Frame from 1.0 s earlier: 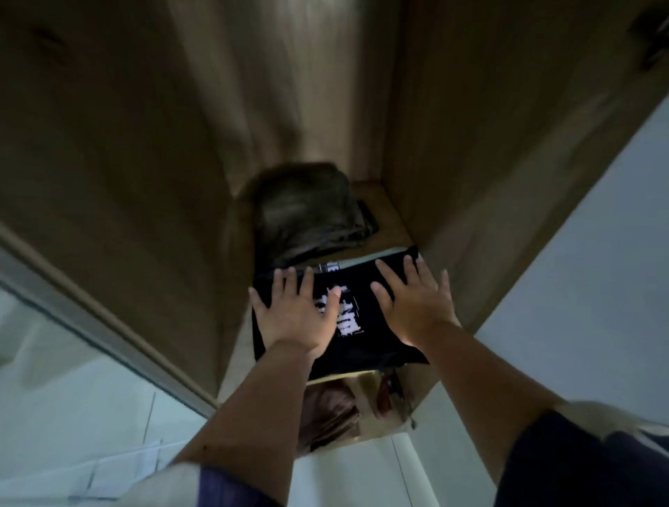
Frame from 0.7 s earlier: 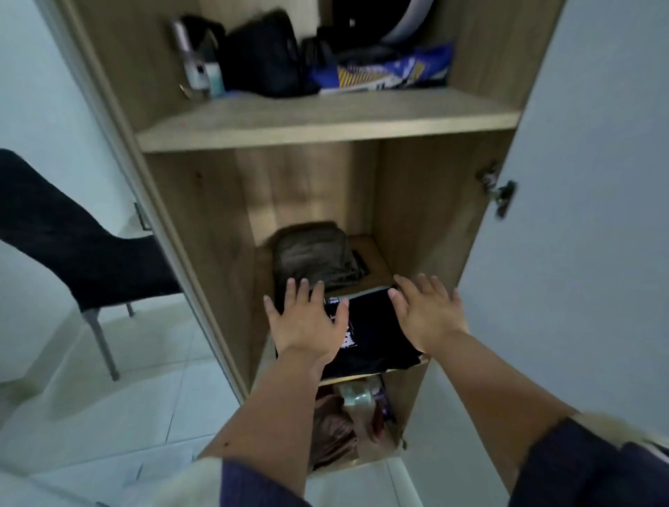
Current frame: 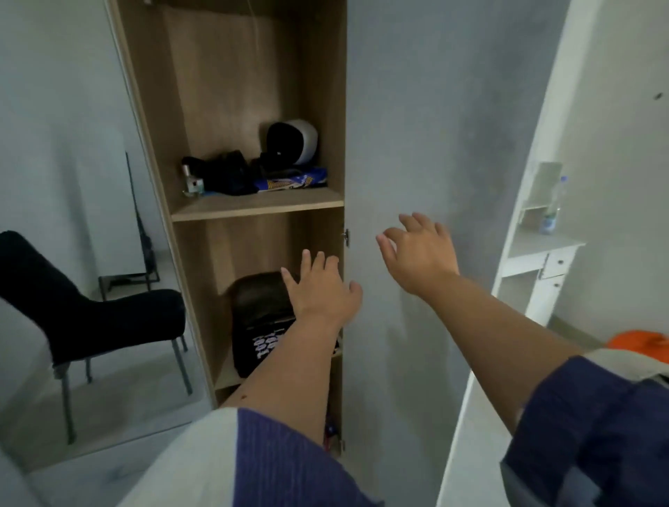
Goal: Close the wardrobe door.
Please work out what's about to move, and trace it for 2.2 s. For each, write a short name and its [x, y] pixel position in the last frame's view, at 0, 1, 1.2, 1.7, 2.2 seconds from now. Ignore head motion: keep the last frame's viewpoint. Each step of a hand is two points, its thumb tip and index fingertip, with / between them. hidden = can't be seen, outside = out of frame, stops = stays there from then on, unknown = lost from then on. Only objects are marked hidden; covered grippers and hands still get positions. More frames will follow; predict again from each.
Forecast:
white wardrobe door: [439, 193] [406, 163] [362, 177] [277, 161] [268, 153]
left hand: [354, 278]/[335, 252] [452, 247]/[403, 189] [373, 253]/[322, 188] [210, 234]/[155, 179] [180, 212]/[150, 157]
right hand: [382, 234]/[386, 231] [459, 153]/[459, 135] [363, 176]/[366, 134] [226, 217]/[229, 170] [204, 211]/[199, 161]

